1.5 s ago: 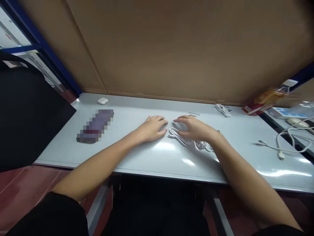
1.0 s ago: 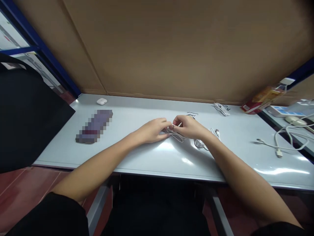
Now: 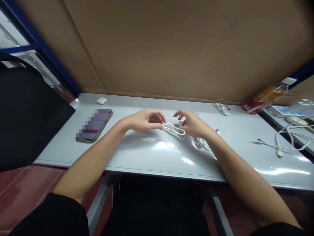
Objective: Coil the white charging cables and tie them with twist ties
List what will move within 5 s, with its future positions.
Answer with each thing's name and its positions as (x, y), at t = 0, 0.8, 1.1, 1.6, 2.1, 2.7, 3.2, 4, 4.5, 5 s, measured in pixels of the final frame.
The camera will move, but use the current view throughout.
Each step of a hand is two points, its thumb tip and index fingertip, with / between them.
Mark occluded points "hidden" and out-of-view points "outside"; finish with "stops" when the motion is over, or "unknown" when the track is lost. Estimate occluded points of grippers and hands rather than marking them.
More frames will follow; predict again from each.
white charging cable: (174, 130) (166, 128) (165, 127) (165, 130) (168, 129) (164, 125) (162, 123) (169, 123) (170, 124) (163, 120)
left hand: (164, 128)/(165, 125) (165, 121)/(164, 111) (167, 120)/(164, 110) (171, 124)/(169, 121) (171, 125)/(172, 124) (141, 104)/(140, 101) (132, 100)/(132, 98) (168, 128)/(168, 124) (169, 129)/(165, 124) (163, 122)/(158, 118)
right hand: (180, 128)/(174, 118) (171, 119)/(175, 119) (167, 123)/(174, 120) (170, 126)/(175, 122) (170, 129)/(174, 125) (187, 119)/(187, 117) (194, 117)/(195, 114) (173, 124)/(173, 121) (177, 123)/(176, 121) (179, 121)/(177, 120)

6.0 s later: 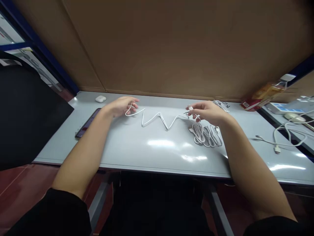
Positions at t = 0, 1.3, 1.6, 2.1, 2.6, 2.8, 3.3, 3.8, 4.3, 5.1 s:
white charging cable: (159, 118) (166, 120) (166, 117) (166, 124) (168, 122) (169, 122) (166, 117) (171, 121) (175, 125) (174, 113)
black twist tie: (186, 115) (186, 115) (186, 115) (186, 115) (186, 115) (186, 115) (186, 115) (188, 116) (169, 117) (171, 115)
left hand: (137, 102)/(138, 101) (167, 125)/(167, 126) (167, 119)/(169, 119) (171, 130)/(170, 131) (168, 125)/(167, 127) (169, 124)/(166, 128) (166, 121)/(160, 126) (170, 125)/(164, 129) (173, 128)/(172, 131) (170, 116)/(176, 114)
right hand: (188, 112)/(187, 113) (166, 122)/(173, 122) (164, 123)/(165, 113) (167, 116)/(173, 126) (170, 115)/(177, 123) (171, 116)/(178, 125) (190, 105)/(192, 113) (192, 115)/(193, 116) (169, 115)/(171, 121) (177, 115)/(174, 111)

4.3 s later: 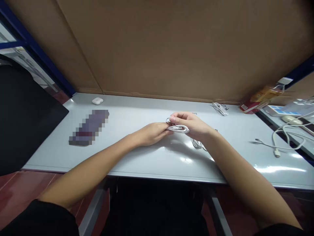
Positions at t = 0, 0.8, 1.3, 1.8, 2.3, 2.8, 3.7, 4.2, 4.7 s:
white charging cable: (175, 129) (174, 117) (168, 121) (167, 120) (165, 125) (167, 115) (169, 116) (168, 117) (160, 124)
black twist tie: (168, 121) (171, 118) (167, 121) (166, 120) (166, 118) (165, 117) (167, 118) (168, 117) (162, 123)
left hand: (173, 132)/(172, 135) (169, 120)/(176, 118) (165, 122)/(168, 124) (165, 123)/(168, 121) (164, 126)/(164, 128) (163, 120)/(167, 123) (165, 117)/(173, 116) (169, 124)/(169, 113) (168, 117)/(166, 112)
right hand: (169, 119)/(171, 125) (177, 119)/(173, 114) (169, 120)/(170, 122) (170, 118)/(169, 120) (171, 120)/(166, 125) (163, 121)/(173, 127) (165, 121)/(169, 124) (169, 122)/(169, 126) (166, 125)/(163, 132)

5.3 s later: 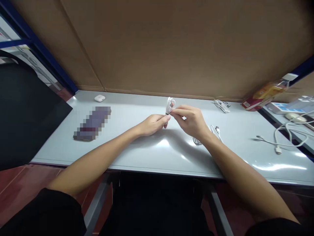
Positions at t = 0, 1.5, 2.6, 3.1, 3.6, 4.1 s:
white charging cable: (169, 111) (160, 114) hidden (150, 107) stops
white charging cable: (197, 140) (197, 140) (194, 134) (181, 135) (182, 137) (183, 139)
black twist tie: (168, 114) (162, 117) hidden hidden (149, 107) (149, 107)
left hand: (170, 115)/(164, 128) (159, 116)/(158, 118) (160, 114)/(159, 110) (163, 122)/(160, 124) (173, 139)/(173, 138) (177, 144)/(178, 137)
right hand: (174, 113)/(169, 117) (188, 110)/(186, 112) (198, 130)/(191, 123) (187, 127)/(183, 124) (181, 130)/(173, 128) (177, 130)/(177, 129)

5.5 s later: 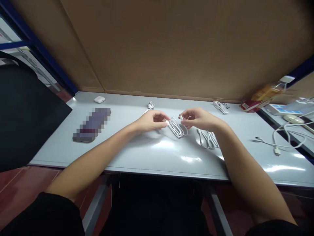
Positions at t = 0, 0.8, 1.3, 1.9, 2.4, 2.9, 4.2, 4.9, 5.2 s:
white charging cable: (177, 128) (171, 130) (171, 130) (168, 128) (166, 127) (166, 127) (166, 122) (168, 128) (170, 128)
left hand: (170, 125)/(170, 122) (173, 125)/(169, 119) (172, 128)/(168, 124) (163, 121)/(166, 116) (135, 115)/(140, 114) (135, 115)/(139, 112) (163, 123)/(167, 120) (168, 128)/(168, 124) (173, 130)/(164, 132)
right hand: (181, 124)/(181, 122) (170, 125)/(175, 122) (172, 128)/(175, 125) (176, 125)/(177, 123) (191, 121)/(189, 118) (192, 121)/(187, 115) (168, 127)/(166, 121) (170, 131)/(171, 133) (167, 130)/(175, 135)

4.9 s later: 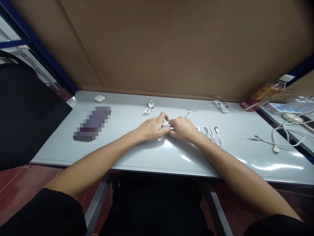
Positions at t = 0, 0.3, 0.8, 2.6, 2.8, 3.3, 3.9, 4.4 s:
white charging cable: (168, 127) (170, 127) (171, 128) (165, 110) (166, 109) (169, 115) stops
black twist tie: (187, 115) (187, 115) (187, 115) (161, 112) (165, 115) (167, 116) (167, 116) hidden
left hand: (168, 127)/(168, 123) (173, 129)/(164, 130) (173, 130)/(167, 133) (164, 110)/(159, 119) (165, 108)/(158, 118) (170, 113)/(164, 113) (169, 111)/(166, 116) (171, 115)/(166, 126)
right hand: (170, 129)/(171, 131) (167, 129)/(175, 134) (169, 132)/(175, 133) (163, 116)/(168, 118) (164, 117)/(172, 109) (167, 120)/(166, 111) (168, 117)/(169, 111) (168, 120)/(170, 119)

